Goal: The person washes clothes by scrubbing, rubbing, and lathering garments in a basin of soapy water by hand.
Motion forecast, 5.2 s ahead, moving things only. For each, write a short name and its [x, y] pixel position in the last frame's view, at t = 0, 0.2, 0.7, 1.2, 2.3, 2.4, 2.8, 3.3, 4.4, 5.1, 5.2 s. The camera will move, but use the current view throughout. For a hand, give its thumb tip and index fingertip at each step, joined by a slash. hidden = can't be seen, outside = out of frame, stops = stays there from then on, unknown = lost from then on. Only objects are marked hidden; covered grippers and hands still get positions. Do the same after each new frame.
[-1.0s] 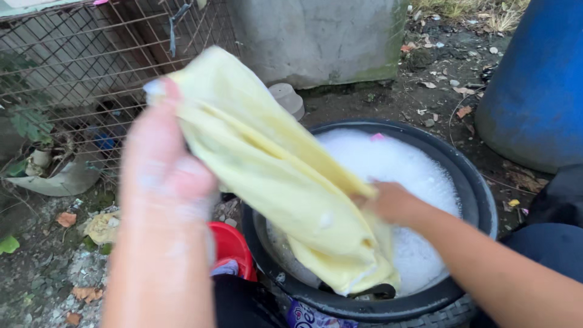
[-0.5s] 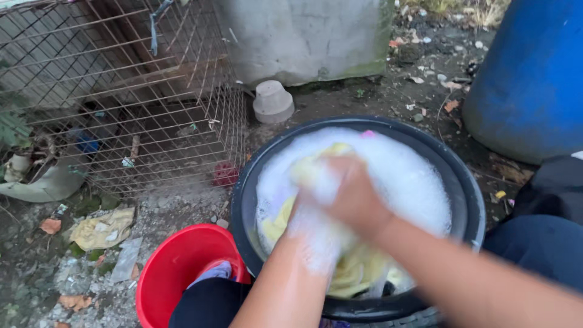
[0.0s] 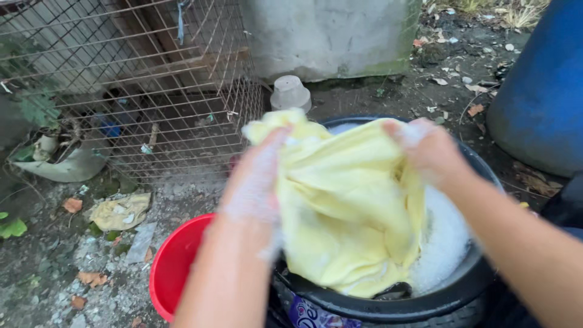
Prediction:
pale yellow garment: [346, 205] [344, 208] [332, 195] [362, 220] [366, 210] [363, 211] [352, 211] [356, 203] [365, 231] [365, 205] [358, 202]
left hand: [293, 130]/[308, 128] [299, 141]/[279, 136] [262, 94]/[300, 99] [329, 165]/[345, 161] [341, 200]/[314, 170] [329, 198]/[304, 173] [293, 180]/[290, 183] [274, 176]/[272, 177] [340, 157]/[361, 159] [309, 123]/[340, 134] [288, 117]/[316, 128]
right hand: [387, 137]/[397, 146] [391, 112]/[390, 131] [385, 171]/[384, 165] [348, 137]/[352, 137] [461, 115]/[461, 103] [451, 122]/[451, 115] [416, 163]/[417, 167] [450, 138]/[437, 143] [334, 144]/[337, 160] [402, 107]/[403, 136] [420, 91]/[429, 126]

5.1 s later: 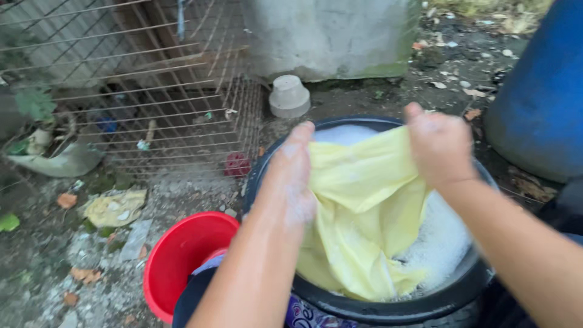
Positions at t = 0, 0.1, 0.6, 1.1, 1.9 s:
pale yellow garment: [363, 208] [356, 205] [391, 200] [387, 207] [370, 185]
left hand: [307, 125]/[339, 136] [287, 118]/[314, 130] [362, 178]/[320, 142] [335, 149]/[331, 148] [340, 141]/[320, 141]
right hand: [400, 110]/[401, 139] [418, 95]/[426, 130] [452, 77]/[450, 113] [444, 105]/[442, 117] [430, 82]/[401, 99]

